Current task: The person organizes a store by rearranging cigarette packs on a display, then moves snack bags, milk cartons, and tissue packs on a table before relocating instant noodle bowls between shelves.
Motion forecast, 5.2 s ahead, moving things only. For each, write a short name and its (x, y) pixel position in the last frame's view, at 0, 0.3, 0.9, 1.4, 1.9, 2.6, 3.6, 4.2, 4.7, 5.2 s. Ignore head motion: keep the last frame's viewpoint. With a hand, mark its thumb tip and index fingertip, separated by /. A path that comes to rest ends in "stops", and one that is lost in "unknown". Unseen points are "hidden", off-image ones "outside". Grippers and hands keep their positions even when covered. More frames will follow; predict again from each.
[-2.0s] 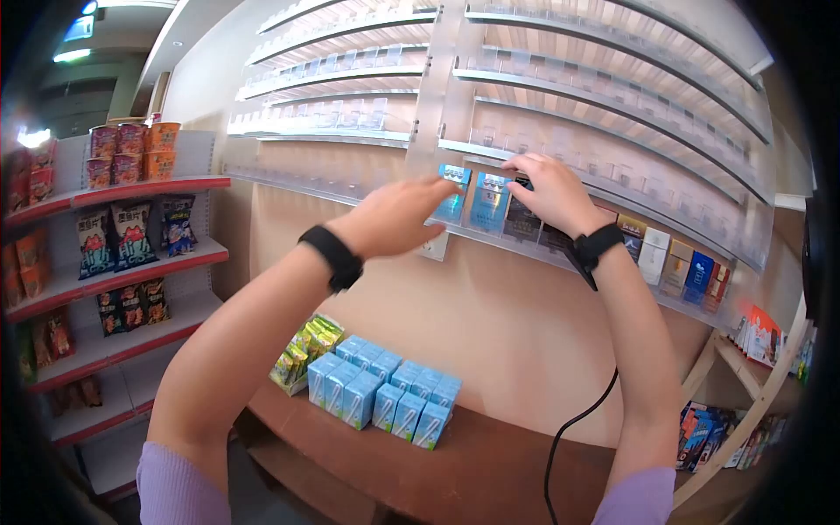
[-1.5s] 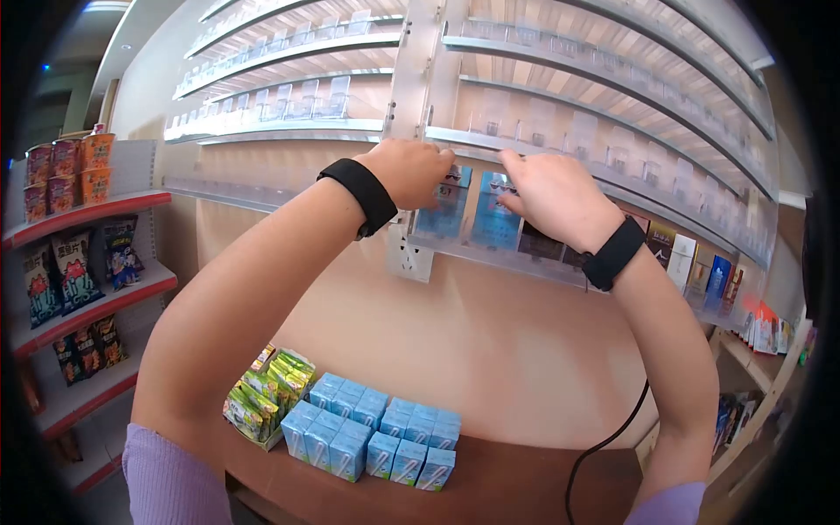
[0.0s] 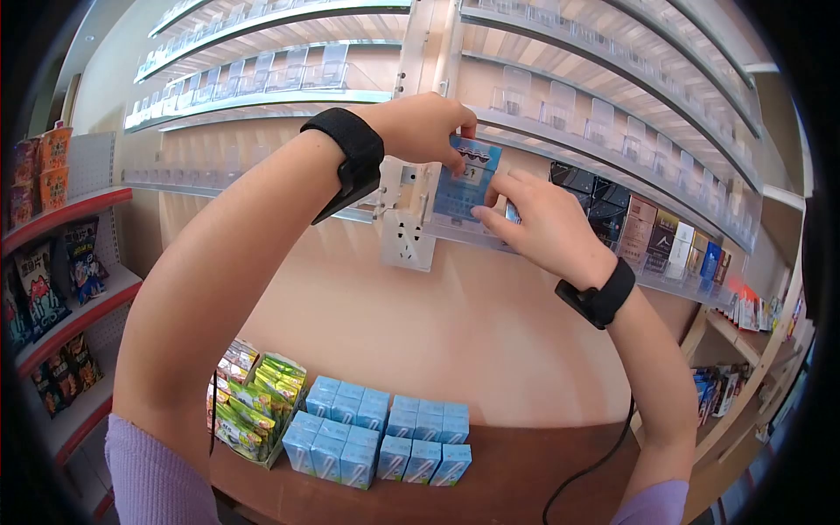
light blue cigarette pack: (466, 180) (464, 177) (470, 131) (247, 299) (194, 429) (196, 420) (197, 430) (237, 406) (268, 141) (290, 140)
light blue cigarette pack: hidden hidden hidden hidden hidden hidden hidden (559, 190) (315, 139) (324, 144)
left hand: (457, 171)/(459, 143) (455, 168)/(455, 143) (456, 119)/(459, 93) (212, 306)/(215, 271) (176, 430)/(172, 413) (179, 422)/(176, 404) (189, 432)/(173, 413) (223, 407)/(213, 380) (253, 138)/(258, 115) (278, 129)/(287, 115)
right hand: (492, 213)/(502, 211) (495, 215)/(500, 205) (504, 214)/(503, 210) (477, 212)/(486, 204) (496, 185)/(498, 182) (484, 191)/(483, 190) (482, 211)/(485, 208) (555, 137)/(542, 158) (324, 137)/(315, 106) (343, 125)/(335, 110)

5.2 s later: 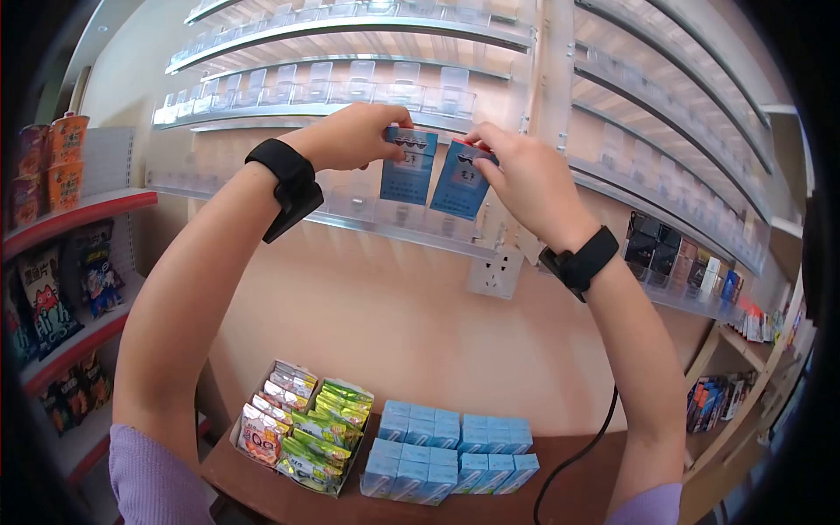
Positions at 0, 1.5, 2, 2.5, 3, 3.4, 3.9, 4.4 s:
light blue cigarette pack: (408, 165) (410, 167) (410, 166) (409, 171) (405, 187) stops
light blue cigarette pack: (463, 180) (458, 179) (457, 179) (457, 179) (454, 197) stops
left hand: (401, 152)/(404, 137) (398, 159)/(409, 129) (398, 159)/(411, 131) (396, 162)/(409, 134) (397, 174)/(406, 151) (389, 161)/(398, 137) (621, 260)/(626, 228) (633, 248)/(625, 207)
right hand: (485, 164)/(473, 145) (476, 168)/(465, 145) (477, 167)/(464, 143) (476, 164)/(463, 142) (472, 178)/(456, 159) (488, 177)/(476, 155) (690, 237)/(687, 223) (676, 251)/(681, 229)

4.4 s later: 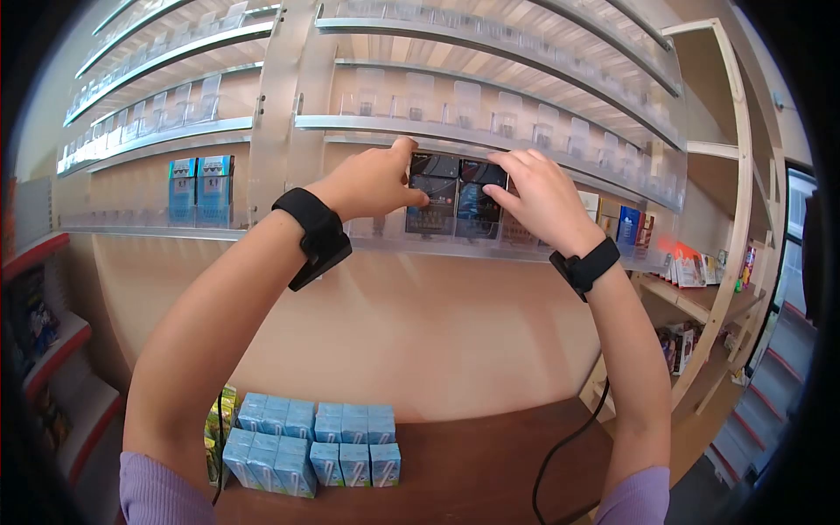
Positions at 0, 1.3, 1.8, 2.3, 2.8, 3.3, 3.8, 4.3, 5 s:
black cigarette pack: (432, 194) (432, 190) (434, 173) (436, 163) (274, 108) (101, 161) (126, 174) (132, 182) (136, 194)
black cigarette pack: (480, 199) (483, 196) (484, 188) (487, 188) (504, 156) (200, 174) (138, 176) (149, 178) (155, 191)
left hand: (418, 196)/(409, 152) (417, 192)/(410, 159) (419, 179)/(406, 146) (415, 169)/(406, 135) (257, 119)/(259, 72) (96, 169)/(97, 138) (124, 181)/(123, 160) (128, 190)/(130, 165) (128, 187)/(136, 165)
right hand: (494, 189)/(497, 160) (500, 181)/(502, 161) (502, 179)/(503, 159) (508, 177)/(508, 157) (534, 155)/(535, 124) (210, 166)/(209, 135) (140, 170)/(130, 152) (152, 166)/(141, 150) (153, 176)/(148, 163)

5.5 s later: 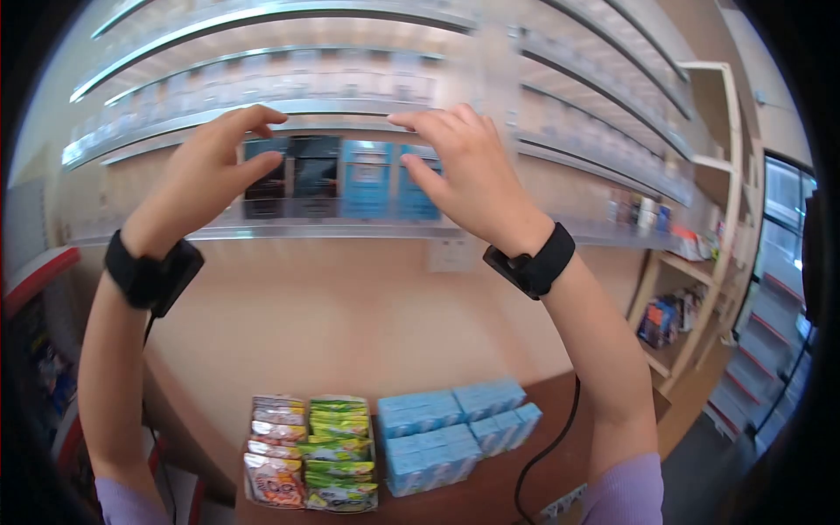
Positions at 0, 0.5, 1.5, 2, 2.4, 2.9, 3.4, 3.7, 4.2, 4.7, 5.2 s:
rose-brown cigarette pack: (617, 209) (617, 209) (613, 211) (617, 207) (618, 206) (628, 201) (631, 199) (646, 211) (418, 238) (145, 158) (165, 171)
dark brown and gold cigarette pack: (631, 211) (631, 211) (636, 216) (637, 215) (640, 214) (645, 210) (660, 201) (668, 199) (565, 223) (222, 152) (197, 170)
left hand: (271, 158)/(277, 123) (604, 230)/(598, 204) (616, 211)/(600, 192) (620, 204)/(608, 186) (617, 201)/(609, 187) (627, 198)/(619, 184) (634, 197)/(618, 180) (644, 211)/(636, 194) (409, 251)/(399, 196) (144, 150)/(143, 144) (164, 168)/(166, 152)
right hand: (414, 156)/(405, 124) (655, 199)/(650, 191) (637, 212)/(636, 194) (638, 209)/(637, 192) (643, 209)/(641, 194) (648, 207)/(648, 192) (663, 199)/(663, 183) (672, 200)/(674, 179) (575, 225)/(565, 184) (244, 142)/(219, 105) (214, 170)/(199, 128)

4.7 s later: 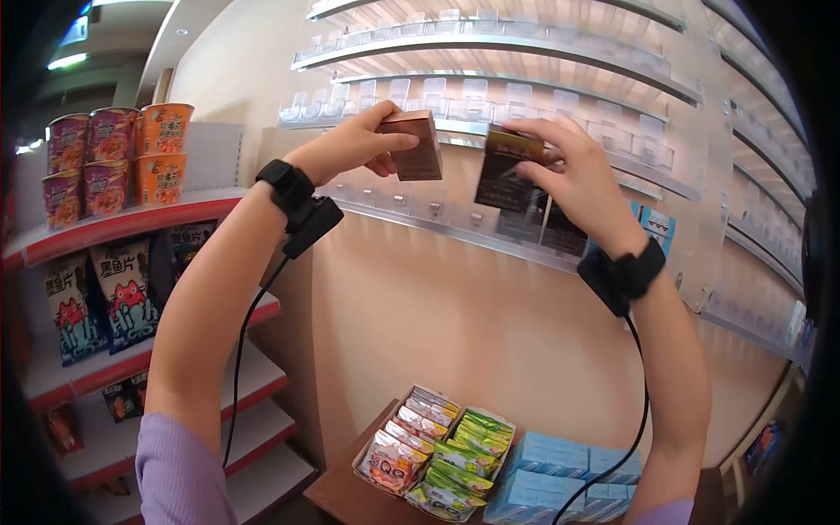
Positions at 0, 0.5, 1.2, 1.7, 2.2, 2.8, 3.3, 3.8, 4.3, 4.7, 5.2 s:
rose-brown cigarette pack: (413, 146) (426, 163) (434, 163) (439, 165) (439, 166) (438, 166) (437, 166) (435, 167) (437, 168) (437, 171) (437, 185)
dark brown and gold cigarette pack: (511, 169) (461, 174) stops
left hand: (416, 138)/(408, 132) (426, 161)/(424, 146) (426, 178)/(435, 144) (427, 180)/(435, 141) (428, 179)/(437, 140) (427, 178)/(437, 139) (428, 177)/(438, 133) (425, 181)/(436, 133) (424, 183)/(433, 134) (427, 185)/(438, 139) (431, 173)/(436, 152)
right hand: (530, 167)/(512, 127) (484, 180)/(475, 138) stops

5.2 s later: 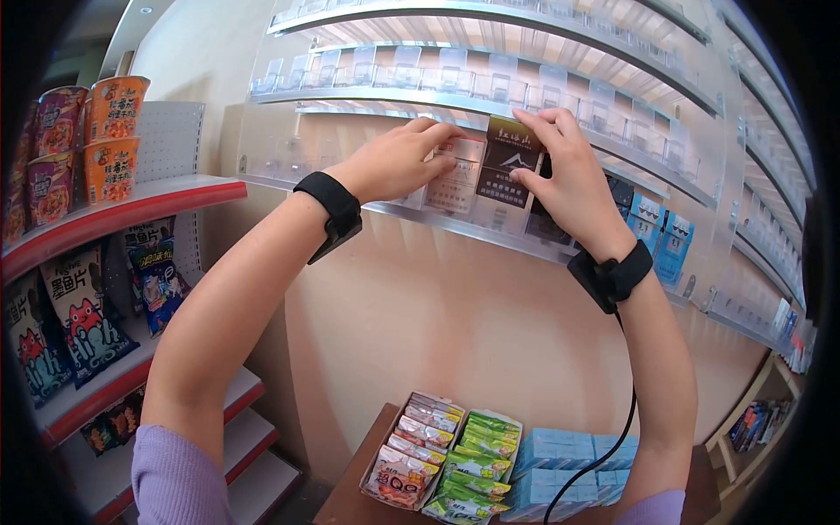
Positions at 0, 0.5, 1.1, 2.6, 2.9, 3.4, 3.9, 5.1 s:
dark brown and gold cigarette pack: (509, 163) (508, 176) (512, 187) stops
white cigarette pack: (782, 315) (782, 315) (782, 315) (777, 318) (778, 315) (781, 315) (796, 321) (341, 128)
gold cigarette pack: hidden hidden hidden (783, 324) (785, 325) (789, 322) (796, 321) (528, 196)
left hand: (452, 160)/(455, 134) (462, 162)/(454, 140) (466, 155)/(465, 124) (779, 317)/(776, 296) (781, 315)/(776, 299) (782, 313)/(781, 297) (795, 323)/(796, 309) (333, 125)/(330, 105)
right hand: (522, 172)/(520, 119) (527, 180)/(520, 130) (561, 181)/(546, 132) (787, 322)/(790, 306) (788, 322)/(791, 309) (791, 322)/(795, 304) (800, 323)/(804, 303) (547, 199)/(534, 144)

